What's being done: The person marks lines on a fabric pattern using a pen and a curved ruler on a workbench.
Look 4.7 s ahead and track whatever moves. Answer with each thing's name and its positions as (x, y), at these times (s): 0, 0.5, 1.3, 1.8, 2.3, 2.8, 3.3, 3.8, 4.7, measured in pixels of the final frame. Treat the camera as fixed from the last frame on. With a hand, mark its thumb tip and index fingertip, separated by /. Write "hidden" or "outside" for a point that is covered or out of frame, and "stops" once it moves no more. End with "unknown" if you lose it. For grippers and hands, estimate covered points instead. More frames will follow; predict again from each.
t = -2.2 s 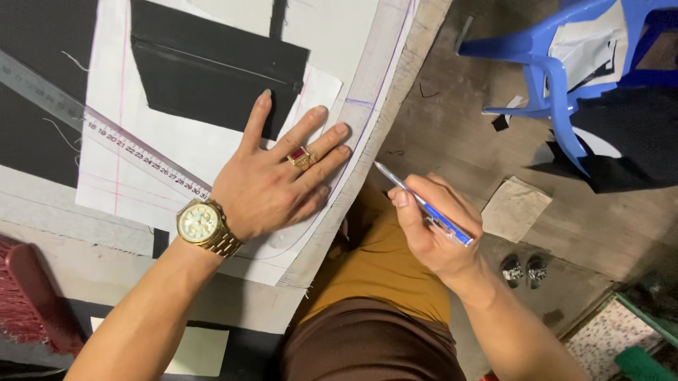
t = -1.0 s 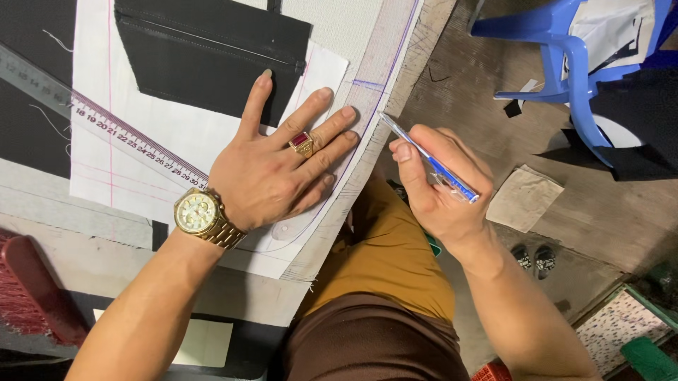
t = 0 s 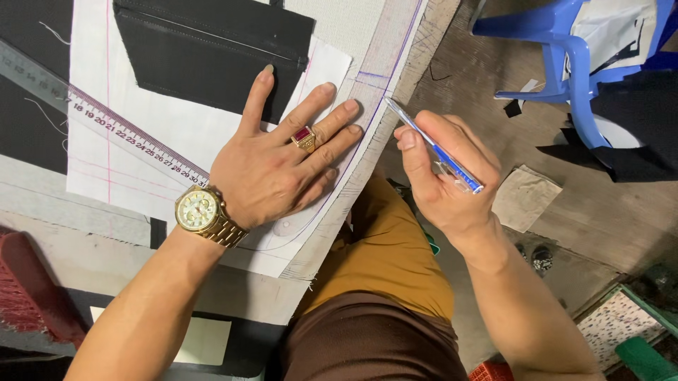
blue and silver pen: (434, 146) (401, 182) (425, 175) (423, 163) (386, 212) (412, 205) (410, 186) (400, 187) (406, 188)
right hand: (412, 133)/(415, 123) (381, 167)/(386, 154) (402, 162)/(401, 155) (403, 149)/(403, 142) (366, 195)/(367, 190) (381, 199)/(378, 189) (389, 174)/(390, 165) (369, 185)/(371, 177) (385, 177)/(387, 165)

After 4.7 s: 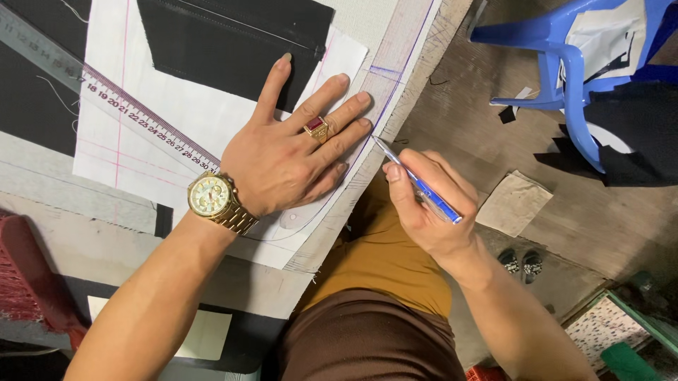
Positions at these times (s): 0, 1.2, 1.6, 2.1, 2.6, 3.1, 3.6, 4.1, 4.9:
blue and silver pen: (417, 180) (460, 244) (505, 209) (653, 73) outside outside outside outside outside
clear curved ruler: (385, 77) (377, 27) outside outside (221, 29) (139, 104) outside outside outside
left hand: (348, 160)/(370, 121) (284, 226)/(270, 206) (285, 242)/(268, 223) (296, 221)/(299, 204) (300, 254)/(296, 241) (274, 270)/(265, 262) (131, 171)/(60, 148) outside outside
right hand: (398, 168)/(400, 157) (438, 233)/(439, 227) (480, 204)/(482, 190) (615, 75)/(612, 54) outside outside outside outside outside

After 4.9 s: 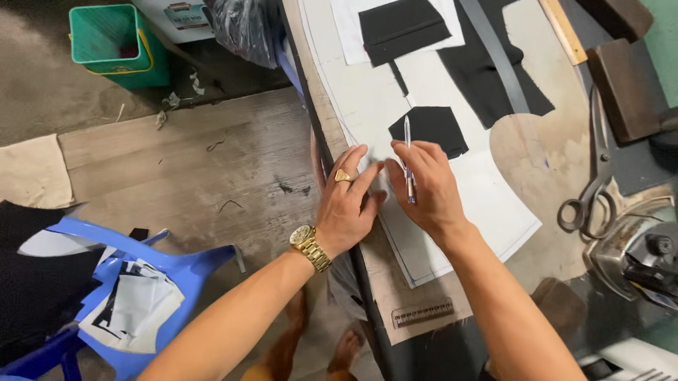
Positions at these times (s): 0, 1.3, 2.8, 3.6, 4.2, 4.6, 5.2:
blue and silver pen: (408, 160) (409, 163) (437, 139) (425, 90) (321, 107) (305, 105) (330, 132)
clear curved ruler: (494, 48) (494, 48) (494, 48) (494, 48) (507, 68) (396, 139) (353, 106)
left hand: (381, 191)/(380, 164) (373, 207)/(380, 207) (382, 208)/(394, 171) outside outside outside/(359, 8) outside
right hand: (389, 162)/(390, 151) (402, 157)/(413, 158) (419, 142)/(427, 131) (416, 84)/(425, 72) (329, 93)/(338, 99) (318, 90)/(326, 100) (341, 125)/(354, 137)

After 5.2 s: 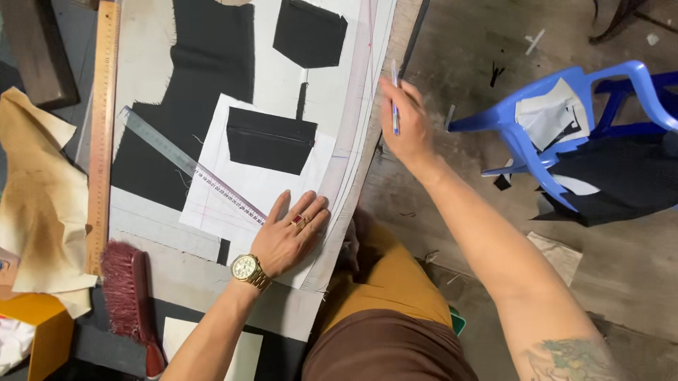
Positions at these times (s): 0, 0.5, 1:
blue and silver pen: (395, 98) (383, 77) (384, 87)
clear curved ruler: (349, 122) (353, 127) (352, 137)
right hand: (382, 99)/(380, 82) (370, 71)/(372, 52) (374, 70)/(373, 64)

